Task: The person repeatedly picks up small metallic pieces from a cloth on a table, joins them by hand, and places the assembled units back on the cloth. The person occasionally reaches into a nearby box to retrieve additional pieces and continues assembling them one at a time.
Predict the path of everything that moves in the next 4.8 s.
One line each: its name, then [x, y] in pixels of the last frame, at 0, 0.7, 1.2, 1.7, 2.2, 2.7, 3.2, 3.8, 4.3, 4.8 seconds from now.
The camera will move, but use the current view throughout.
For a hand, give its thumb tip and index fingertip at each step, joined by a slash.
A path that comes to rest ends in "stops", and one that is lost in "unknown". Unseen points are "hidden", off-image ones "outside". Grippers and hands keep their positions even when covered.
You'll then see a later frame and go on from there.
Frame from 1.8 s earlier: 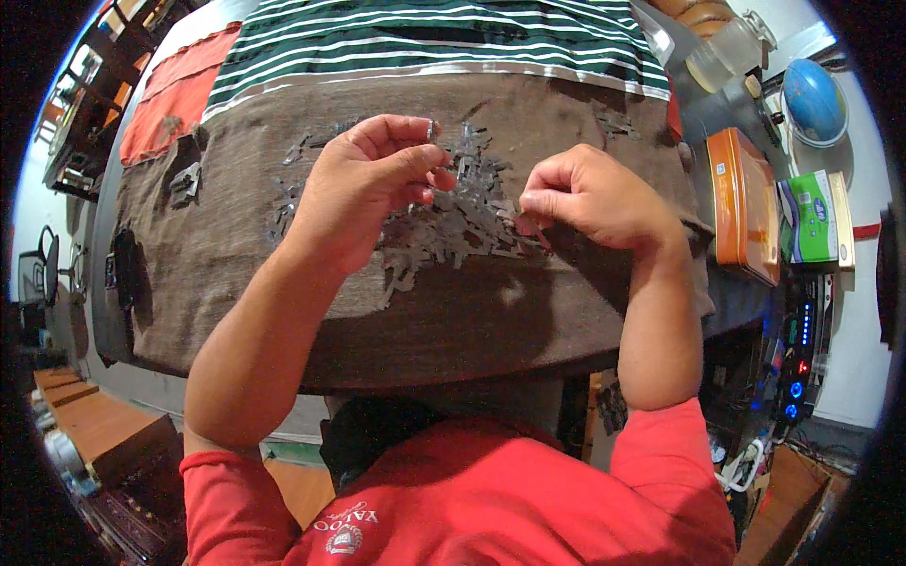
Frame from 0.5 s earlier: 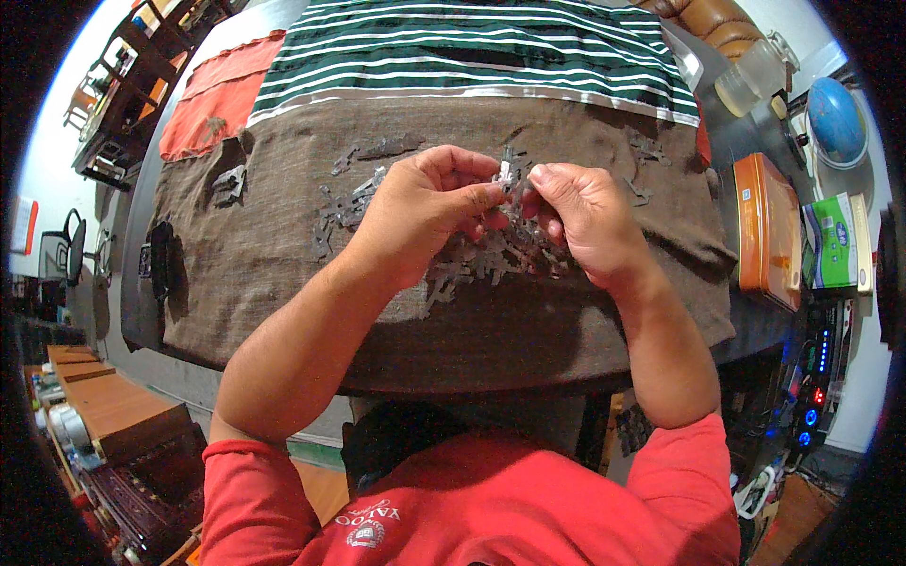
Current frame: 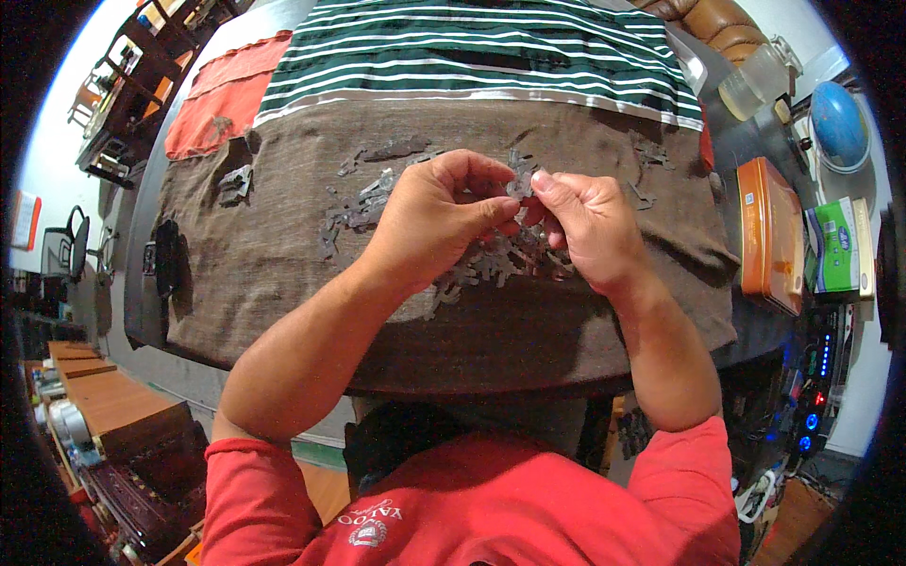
stack of flat metal pieces: [510, 192] [511, 183] [513, 175] [520, 222] [571, 137] [569, 140] [578, 132] [531, 261] [445, 386] [489, 361]
left hand: [515, 202]/[511, 183] [521, 222]/[499, 196] [504, 190]/[487, 176] [517, 220]/[519, 205] [277, 165]/[294, 123] [237, 307]/[239, 241] [268, 381]/[259, 295] [319, 342]/[307, 292] [421, 391]/[441, 359] [468, 370]/[493, 335]
right hand: [535, 180]/[530, 218] [546, 169]/[547, 198] [603, 160]/[606, 149] [544, 209]/[526, 201] [574, 128]/[562, 138] [572, 122]/[560, 127] [580, 115]/[567, 128] [537, 250]/[526, 258] [442, 375]/[445, 354] [484, 418]/[498, 357]

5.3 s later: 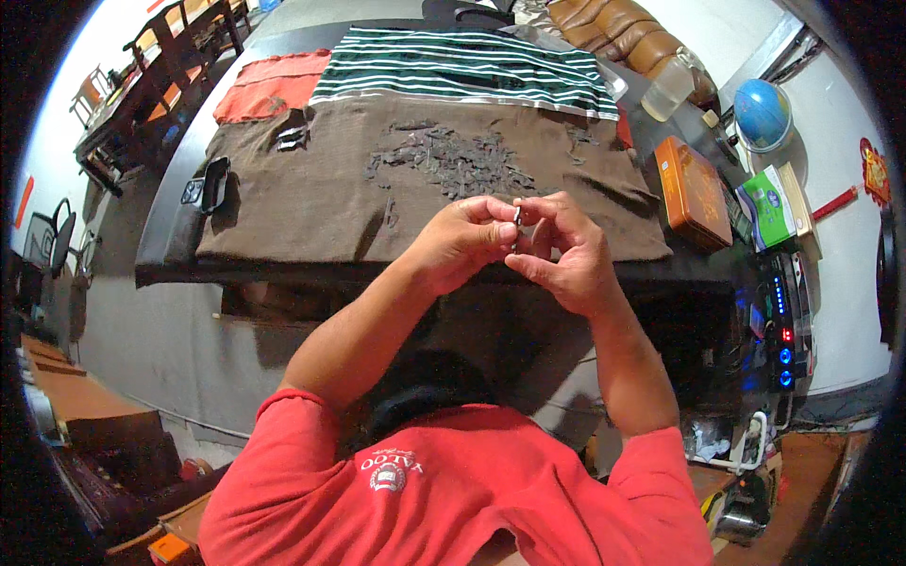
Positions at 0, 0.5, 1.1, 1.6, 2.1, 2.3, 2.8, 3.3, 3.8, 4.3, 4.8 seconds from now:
stack of flat metal pieces: [517, 221] [553, 223] [456, 144] [415, 126] [407, 130] [410, 132] [421, 135] [429, 141] [440, 143] stops
small shiny metal strip: hidden hidden [556, 158] [590, 126] hidden hidden hidden hidden hidden hidden hidden
thin gray metal piece: hidden hidden hidden [575, 157] [575, 157] [574, 155] [575, 138] hidden hidden hidden hidden
left hand: [506, 226]/[513, 217] [546, 230]/[544, 218] [455, 149]/[452, 143] [413, 128]/[412, 122] [410, 130]/[405, 127] [411, 132]/[409, 129] [421, 138]/[420, 133] [428, 145]/[428, 139] [439, 149]/[437, 142] [444, 146]/[441, 140] [446, 146]/[445, 142]
right hand: [512, 261]/[518, 209] [550, 261]/[552, 209] [578, 173]/[542, 148] [588, 143]/[593, 121] [593, 157]/[588, 151] [589, 153]/[582, 156] [589, 139]/[584, 136] [553, 155]/[554, 154] [529, 192]/[537, 186] [531, 175]/[535, 166] [525, 181]/[528, 173]

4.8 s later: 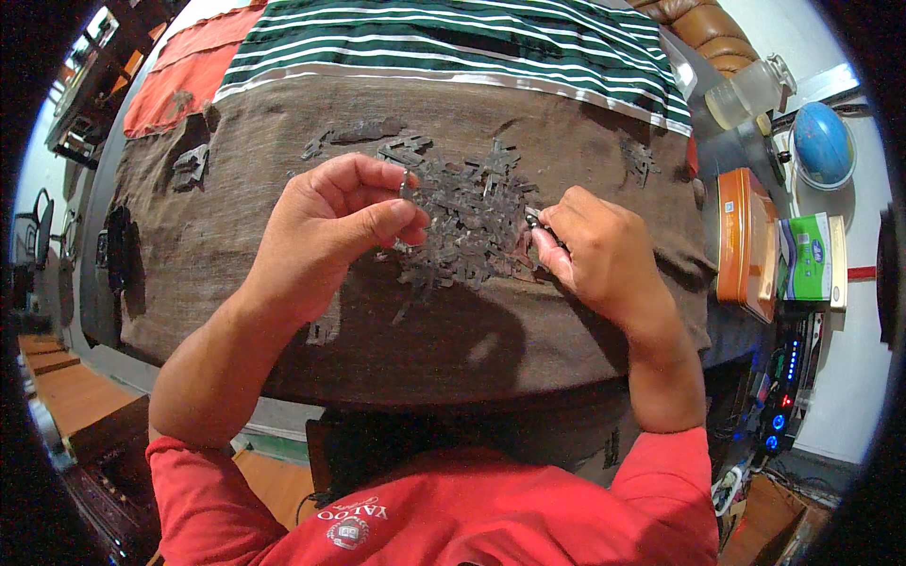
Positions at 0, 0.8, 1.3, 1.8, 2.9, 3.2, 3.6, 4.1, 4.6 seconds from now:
stack of flat metal pieces: [406, 190] [404, 187] [413, 192] [454, 198] [455, 207] [460, 209] [453, 208] [450, 209] [483, 257]
dark flat metal plate: [538, 222] [560, 210] [580, 194] [473, 192] hidden hidden hidden hidden hidden
left hand: [405, 205]/[408, 185] [401, 205]/[404, 182] [411, 210]/[413, 186] [453, 213]/[449, 191] [441, 222]/[447, 205] [443, 214]/[455, 201] [447, 227]/[448, 206] [445, 227]/[440, 205] [472, 266]/[471, 281]
right hand: [544, 238]/[552, 224] [569, 203]/[570, 207] [592, 188]/[590, 194] [486, 188]/[489, 199] [447, 264]/[451, 182] [452, 253]/[458, 182] [449, 253]/[457, 191] [531, 156]/[522, 174] [479, 224]/[493, 249]

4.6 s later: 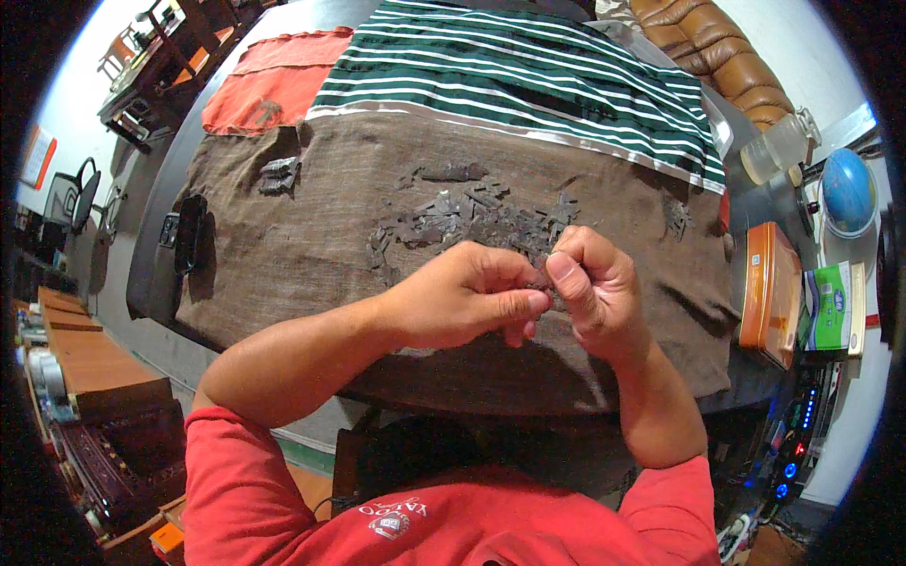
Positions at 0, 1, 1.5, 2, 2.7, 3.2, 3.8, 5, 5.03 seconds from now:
stack of flat metal pieces: [549, 290] [540, 265] [531, 275] [519, 249] [520, 248] [516, 245] [514, 248] stops
small dark metal piece: hidden hidden hidden hidden [603, 250] [606, 249] [688, 207] hidden hidden
left hand: [540, 297]/[535, 310] [537, 280]/[525, 314] [527, 293]/[517, 272] [520, 267]/[511, 239] [515, 264]/[522, 233] [513, 259]/[515, 235] [516, 268]/[514, 236] [510, 267]/[508, 240] [510, 267]/[508, 240]
right hand: [551, 263]/[557, 285] [556, 252]/[549, 260] [542, 272]/[531, 257] [608, 208]/[596, 193] [646, 209]/[646, 214] [601, 259]/[610, 243] [688, 200]/[689, 196] [612, 270]/[621, 260] [619, 260]/[628, 251]

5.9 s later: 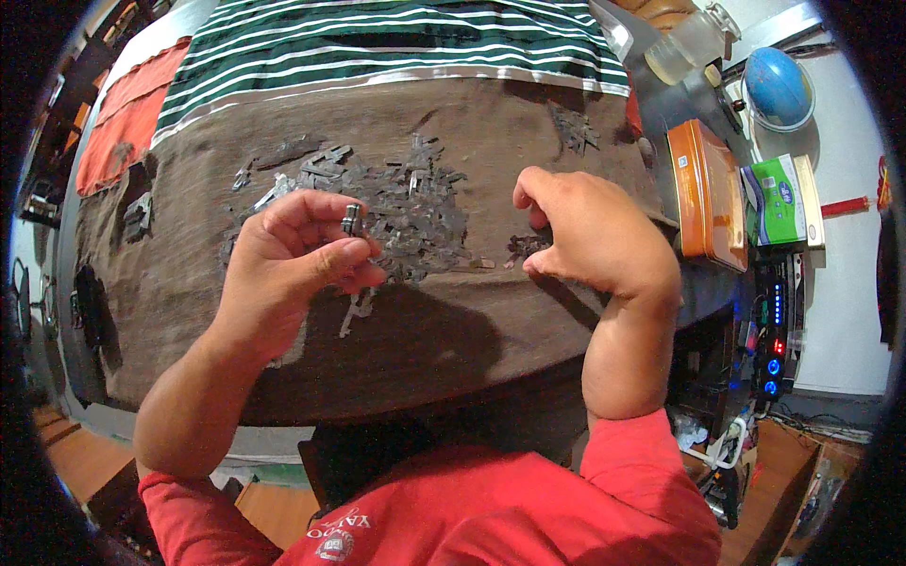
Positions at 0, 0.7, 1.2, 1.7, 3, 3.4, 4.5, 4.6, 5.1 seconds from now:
stack of flat metal pieces: [354, 221] [364, 191] [363, 199] [361, 207] [345, 196] [352, 205] [346, 191] [347, 189] [351, 199]
dark notched metal piece: [527, 249] [425, 195] [378, 200] [376, 206] [402, 187] [361, 215] hidden hidden hidden
left hand: [358, 243]/[357, 212] [367, 214]/[365, 186] [366, 218]/[363, 193] [363, 223]/[361, 194] [357, 218]/[352, 193] [355, 228]/[361, 202] [354, 205]/[356, 188] [354, 207]/[356, 188] [362, 216]/[364, 203]
right hand: [538, 251]/[533, 201] [440, 205]/[433, 183] [383, 186]/[377, 194] [374, 201]/[367, 201] [395, 154]/[388, 158] [369, 193]/[361, 189] [374, 198]/[373, 189] [373, 201]/[378, 195] [368, 205]/[376, 198]

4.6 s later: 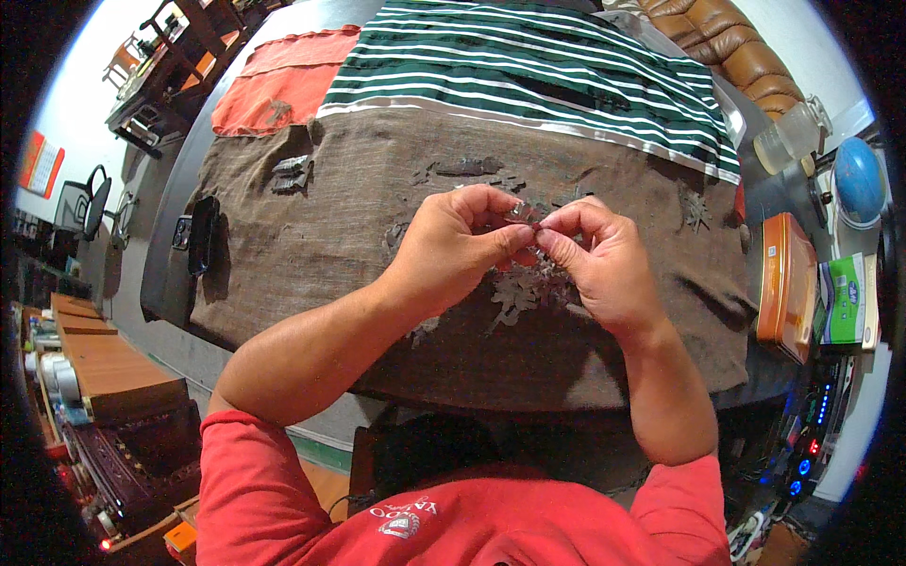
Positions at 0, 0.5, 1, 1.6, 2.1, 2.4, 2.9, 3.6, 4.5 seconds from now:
stack of flat metal pieces: [522, 215] [526, 225] [525, 236] [513, 241] [523, 261] [539, 264] [513, 213] [509, 187] [513, 200]
left hand: [529, 231]/[529, 217] [535, 241]/[533, 231] [533, 253]/[532, 246] [532, 269]/[515, 231] [531, 266]/[525, 253] [532, 273]/[523, 255] [515, 223]/[504, 208] [510, 201]/[499, 186] [511, 206]/[500, 198]
right hand: [543, 231]/[544, 228] [539, 233]/[545, 229] [537, 241]/[531, 226] [526, 247]/[528, 236] [543, 247]/[541, 254] [613, 182]/[607, 218] [609, 194]/[612, 168] [633, 247]/[639, 209] [515, 199]/[525, 180]

